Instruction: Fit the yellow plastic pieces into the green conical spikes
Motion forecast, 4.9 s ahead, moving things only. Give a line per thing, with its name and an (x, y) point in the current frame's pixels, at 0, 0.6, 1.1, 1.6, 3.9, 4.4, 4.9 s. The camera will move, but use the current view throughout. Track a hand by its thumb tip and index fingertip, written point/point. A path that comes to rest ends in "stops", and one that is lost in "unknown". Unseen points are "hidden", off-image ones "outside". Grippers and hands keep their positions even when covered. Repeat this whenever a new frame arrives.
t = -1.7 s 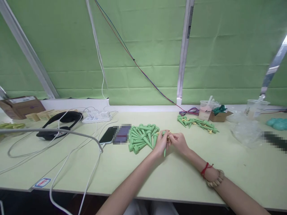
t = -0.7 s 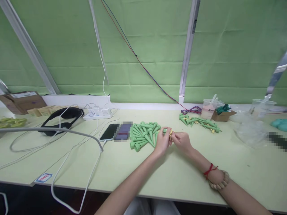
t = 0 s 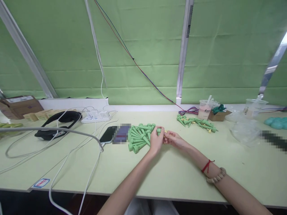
right hand: (165, 133)/(168, 138) (163, 133)/(167, 139) (163, 134)/(165, 138) (162, 135)/(165, 137) (162, 136)/(160, 135) (163, 136)/(161, 134) (164, 136)/(163, 135)

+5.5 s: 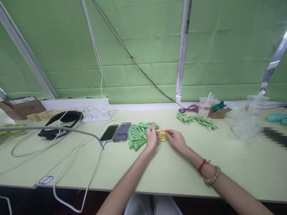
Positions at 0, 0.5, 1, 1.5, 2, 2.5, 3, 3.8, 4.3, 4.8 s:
green conical spike: (152, 128) (155, 130) (157, 130) (156, 129) (157, 130) (157, 131) (156, 131) (159, 131) (160, 133) (155, 130)
left hand: (155, 124)/(158, 126) (158, 126)/(161, 129) (160, 127)/(163, 130) (160, 125)/(162, 129) (163, 128)/(166, 131) (162, 129)/(164, 131) (162, 127)/(164, 131) (164, 129)/(166, 133) (164, 131)/(166, 134) (161, 125)/(165, 131)
right hand: (165, 132)/(163, 132) (161, 134)/(161, 135) (162, 135)/(163, 136) (162, 131)/(160, 134) (161, 138)/(161, 136) (160, 138)/(164, 139) (160, 135)/(160, 139) (162, 137)/(162, 137) (161, 141)/(163, 142) (158, 138)/(161, 143)

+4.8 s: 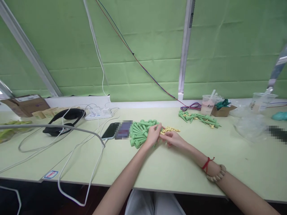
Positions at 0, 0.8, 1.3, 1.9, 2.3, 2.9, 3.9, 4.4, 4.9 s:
left hand: (163, 123)/(166, 129) (166, 128)/(166, 133) (163, 123)/(165, 128) (162, 122)/(165, 131) (159, 120)/(165, 129) stops
right hand: (160, 136)/(163, 140) (165, 139)/(169, 141) (161, 132)/(160, 138) (163, 135)/(161, 139) (161, 133)/(160, 138) (161, 133)/(164, 135) (160, 135)/(163, 135) (161, 130)/(163, 135) (161, 131)/(163, 134)

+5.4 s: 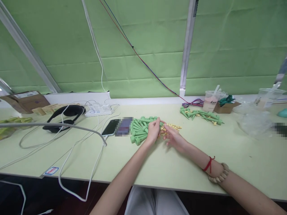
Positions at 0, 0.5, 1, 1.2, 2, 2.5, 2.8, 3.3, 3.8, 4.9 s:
left hand: (160, 116)/(166, 123) (162, 119)/(165, 127) (161, 119)/(163, 128) (160, 119)/(165, 126) (162, 119)/(167, 125) (162, 117)/(164, 128) (163, 121)/(164, 130) (162, 121)/(162, 131) (162, 119)/(164, 126) (163, 121)/(164, 129)
right hand: (163, 126)/(163, 130) (162, 131)/(162, 134) (160, 134)/(163, 139) (161, 127)/(159, 136) (162, 129)/(163, 133) (161, 130)/(162, 131) (161, 133)/(164, 138) (162, 133)/(166, 138) (164, 126)/(161, 135) (163, 134)/(167, 135)

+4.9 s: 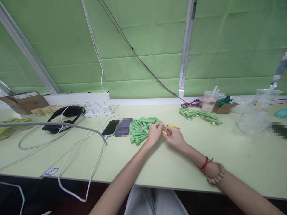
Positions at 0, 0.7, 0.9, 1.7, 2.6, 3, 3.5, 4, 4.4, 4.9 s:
left hand: (162, 121)/(164, 130) (164, 119)/(167, 125) (168, 122)/(169, 127) (161, 119)/(163, 126) (162, 118)/(163, 128) (161, 116)/(164, 125) (165, 120)/(166, 128) (161, 118)/(165, 126) (161, 119)/(164, 125) (163, 118)/(167, 126)
right hand: (162, 135)/(166, 136) (164, 129)/(165, 135) (163, 132)/(164, 136) (161, 128)/(161, 132) (162, 131)/(162, 133) (162, 127)/(161, 132) (161, 134)/(167, 133) (161, 129)/(167, 132) (163, 129)/(165, 136) (163, 133)/(164, 137)

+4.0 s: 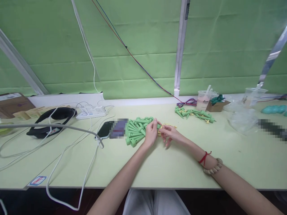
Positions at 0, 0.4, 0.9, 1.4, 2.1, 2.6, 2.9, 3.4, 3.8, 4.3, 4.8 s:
right hand: (157, 130)/(163, 132) (159, 129)/(162, 136) (160, 133)/(161, 137) (159, 131)/(159, 136) (160, 133)/(158, 137) (157, 132)/(157, 137) (161, 137)/(164, 142) (157, 128)/(155, 140) (158, 135)/(157, 141) (162, 132)/(161, 137) (159, 130)/(159, 131)

